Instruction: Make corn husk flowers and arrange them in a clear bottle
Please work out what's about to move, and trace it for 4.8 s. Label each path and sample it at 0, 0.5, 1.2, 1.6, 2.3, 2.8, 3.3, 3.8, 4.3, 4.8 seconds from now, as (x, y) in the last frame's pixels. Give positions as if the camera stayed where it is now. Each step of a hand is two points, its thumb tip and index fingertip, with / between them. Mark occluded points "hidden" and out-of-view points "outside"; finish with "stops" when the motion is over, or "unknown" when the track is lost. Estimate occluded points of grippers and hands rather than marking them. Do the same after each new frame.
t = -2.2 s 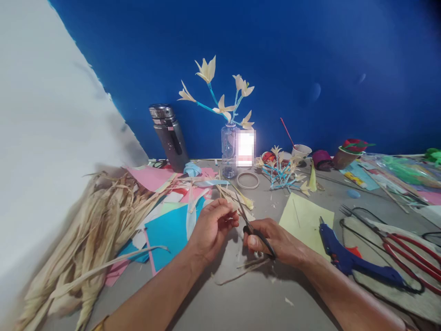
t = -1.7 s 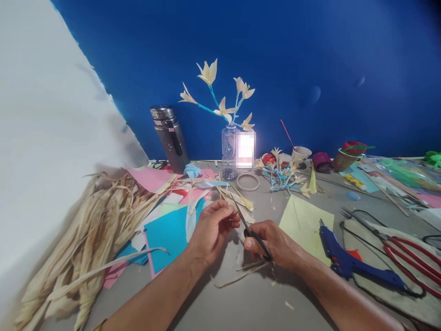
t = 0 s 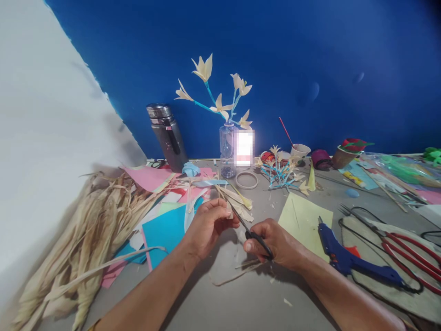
black-handled scissors: (249, 232) (261, 212) (264, 209) (270, 206) (268, 207) (256, 217) (264, 212) (264, 213) (266, 211) (262, 213)
small corn husk petal: (229, 211) (240, 221) (248, 230) (250, 228) (249, 232) (248, 235) (249, 235) (246, 231) stops
left hand: (233, 214)/(226, 217) (242, 211)/(234, 214) (246, 229)/(244, 232) (251, 227)/(241, 229) (246, 227)/(244, 231) (240, 234)/(240, 238) (247, 229)/(245, 240) (236, 221)/(246, 224) (239, 221)/(247, 221) (242, 228)/(242, 232)
right hand: (241, 245)/(261, 258) (245, 227)/(247, 223) (254, 230)/(253, 225) (253, 223)/(256, 219) (255, 229)/(257, 225) (252, 234)/(252, 230) (253, 230)/(254, 226) stops

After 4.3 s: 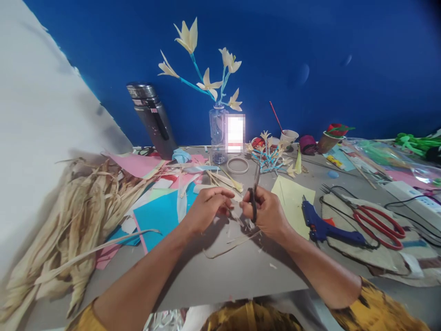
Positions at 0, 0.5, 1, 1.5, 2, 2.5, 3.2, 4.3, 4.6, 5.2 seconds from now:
black-handled scissors: (254, 191) (250, 194) (255, 189) (264, 184) (258, 190) (261, 186) (254, 192) (239, 207) stops
small corn husk petal: (236, 208) (237, 210) (237, 205) (238, 198) (239, 200) (240, 198) (236, 207) (224, 188) stops
left hand: (229, 201)/(236, 201) (232, 208)/(233, 211) (227, 203)/(233, 203) (232, 194)/(235, 197) (233, 197)/(241, 197) (234, 189)/(234, 199) (240, 211)/(232, 212) (224, 185)/(221, 192) (225, 184)/(219, 191) (224, 185)/(217, 190)
right hand: (241, 206)/(244, 204) (241, 207)/(244, 205) (242, 203)/(247, 201) (245, 191)/(247, 197) (245, 202)/(248, 202) (243, 200)/(247, 196) (237, 213)/(243, 206) (234, 218)/(237, 225) (235, 219)/(240, 230) (238, 217)/(241, 233)

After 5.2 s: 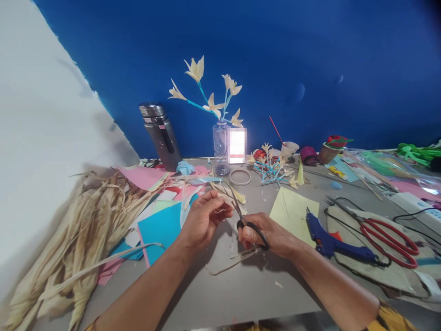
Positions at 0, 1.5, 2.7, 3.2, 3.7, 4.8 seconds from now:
black-handled scissors: (243, 222) (260, 202) (240, 220) (247, 210) (238, 216) (284, 261)
small corn husk petal: (227, 200) (242, 220) (230, 208) (238, 208) (234, 206) (259, 208)
left hand: (228, 198)/(221, 203) (241, 221)/(237, 223) (233, 203)/(227, 209) (234, 207)/(229, 211) (237, 207)/(232, 208) (257, 207)/(254, 207)
right hand: (242, 231)/(246, 247) (246, 219)/(248, 214) (233, 229)/(246, 246) (240, 216)/(245, 237) (238, 223)/(235, 225) (294, 272)/(291, 260)

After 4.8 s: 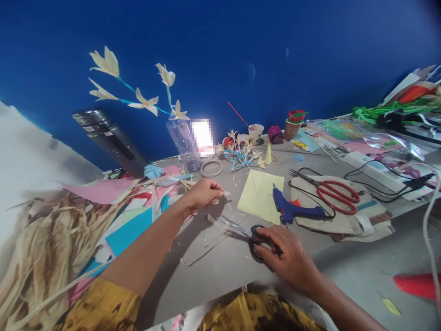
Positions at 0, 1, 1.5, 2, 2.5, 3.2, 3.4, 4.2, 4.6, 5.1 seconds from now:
black-handled scissors: (251, 238) (261, 233) (250, 215) (244, 212) (237, 212) (242, 209) (238, 214) (237, 215) (237, 213) (246, 206)
small corn husk scrap: hidden (207, 217) (226, 227) (229, 234) (226, 232) (228, 229) (228, 232) (227, 232) (224, 227) (228, 226)
left hand: (224, 196)/(222, 196) (210, 222)/(209, 222) (223, 229)/(218, 221) (227, 234)/(223, 238) (217, 231)/(215, 234) (209, 218)/(214, 218) (222, 228)/(225, 231) (224, 229)/(220, 238) (220, 224)/(216, 233) (218, 224)/(217, 231)
right hand: (259, 245)/(257, 236) (268, 240)/(264, 235) (239, 239)/(243, 226) (232, 231)/(240, 221) (229, 227)/(238, 219) (233, 224)/(240, 219) (230, 230)/(237, 223) (230, 228)/(236, 221) (230, 227)/(232, 215) (242, 222)/(247, 213)

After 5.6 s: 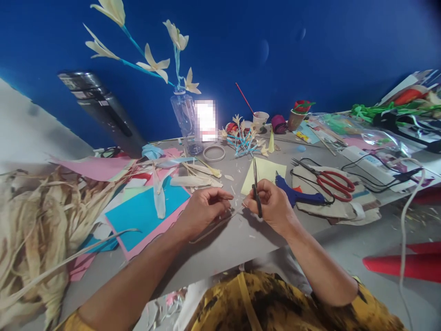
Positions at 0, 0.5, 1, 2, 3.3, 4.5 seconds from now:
black-handled scissors: (256, 190) (261, 189) (253, 210) (237, 170) (213, 202) (228, 180)
wide pale corn husk piece: (189, 181) (189, 181) (195, 181) (211, 193) (174, 194) (218, 207)
left hand: (231, 205)/(233, 201) (232, 224)/(234, 234) (188, 181)/(191, 183) (212, 198)/(206, 206) (180, 188)/(178, 195) (209, 222)/(212, 233)
right hand: (244, 205)/(253, 199) (251, 201)/(255, 201) (248, 225)/(256, 219) (223, 185)/(229, 182) (204, 215)/(221, 219) (217, 201)/(222, 193)

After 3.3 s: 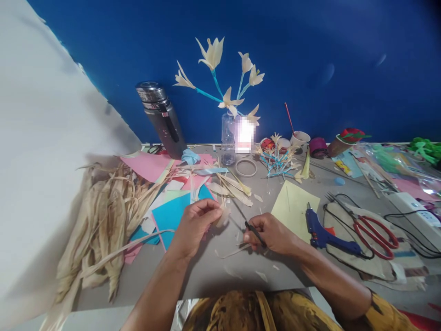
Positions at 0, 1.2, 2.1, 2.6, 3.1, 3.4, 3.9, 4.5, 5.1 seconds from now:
black-handled scissors: (247, 225) (270, 213) (287, 209) (278, 222) (269, 217) (274, 209) (279, 210) (276, 210) (260, 239)
wide pale corn husk piece: (222, 218) (262, 244) (272, 237) (267, 257) (259, 248) (265, 237) (267, 237) (268, 243) (248, 205)
left hand: (223, 209)/(219, 214) (246, 249)/(249, 261) (190, 244)/(190, 238) (261, 238)/(255, 252) (249, 233)/(241, 245) (234, 225)/(234, 232) (246, 225)/(248, 224) (260, 232)/(253, 240) (243, 207)/(238, 216)
right hand: (240, 238)/(252, 243) (257, 232)/(261, 224) (271, 224)/(274, 217) (264, 242)/(267, 233) (259, 234)/(262, 227) (264, 225)/(266, 219) (264, 226)/(266, 220) (260, 227)/(263, 221) (257, 267)/(252, 252)

